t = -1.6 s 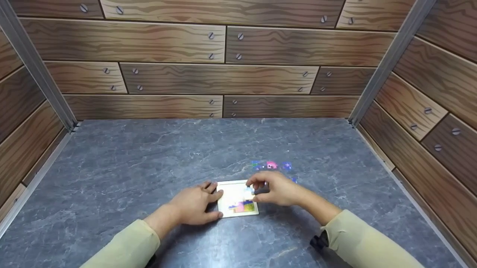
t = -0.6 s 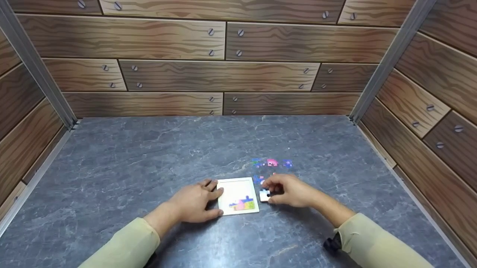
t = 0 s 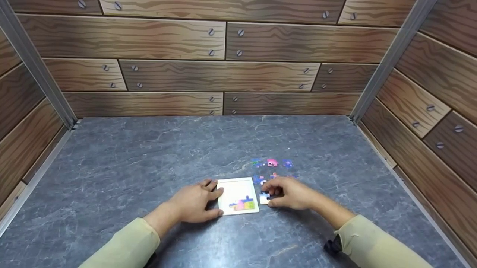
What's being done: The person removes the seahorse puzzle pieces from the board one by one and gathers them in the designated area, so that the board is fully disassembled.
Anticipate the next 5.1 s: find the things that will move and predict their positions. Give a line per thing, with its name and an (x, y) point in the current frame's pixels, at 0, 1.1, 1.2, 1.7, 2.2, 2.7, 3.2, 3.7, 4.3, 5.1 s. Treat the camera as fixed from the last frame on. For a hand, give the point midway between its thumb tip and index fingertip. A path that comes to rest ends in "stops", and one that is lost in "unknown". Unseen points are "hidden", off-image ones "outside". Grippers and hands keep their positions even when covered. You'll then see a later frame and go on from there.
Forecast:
right hand: (271, 200) (270, 201) (270, 201) (271, 198) (260, 194) (249, 201) (249, 205) stops

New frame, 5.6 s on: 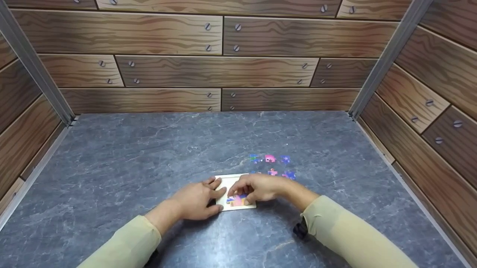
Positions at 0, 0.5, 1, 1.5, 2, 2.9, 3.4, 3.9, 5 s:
pink and orange puzzle piece: (236, 200) (237, 200) (237, 200) (237, 200) (236, 200) (234, 200) (238, 192) (254, 186) (278, 192)
right hand: (246, 201) (246, 201) (245, 201) (243, 201) (243, 201) (243, 200) (246, 191) (261, 186) (284, 191)

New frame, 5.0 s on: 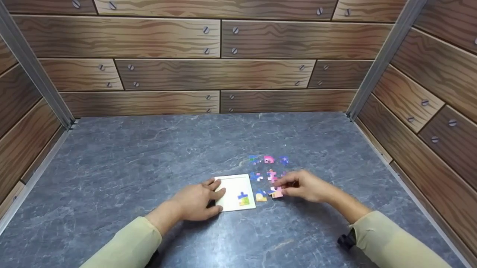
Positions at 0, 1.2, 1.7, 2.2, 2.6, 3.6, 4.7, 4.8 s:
right hand: (283, 192) (285, 195) (285, 195) (285, 195) (284, 194) (256, 195) (249, 203) (250, 202)

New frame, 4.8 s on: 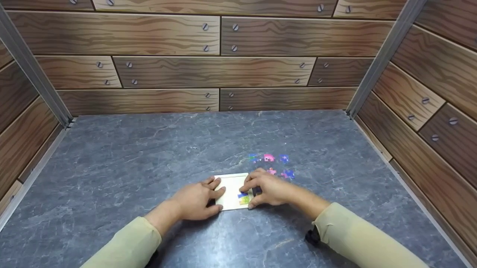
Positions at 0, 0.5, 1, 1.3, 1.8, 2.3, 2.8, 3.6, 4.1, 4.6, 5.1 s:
blue and lime-green puzzle piece: (244, 198) (244, 198) (244, 199) (244, 198) (244, 198) (243, 197) (244, 198) (254, 189) (269, 184) (288, 184) (297, 187)
right hand: (250, 201) (250, 201) (250, 201) (250, 202) (251, 201) (251, 202) (251, 202) (260, 192) (274, 186) (292, 186) (302, 190)

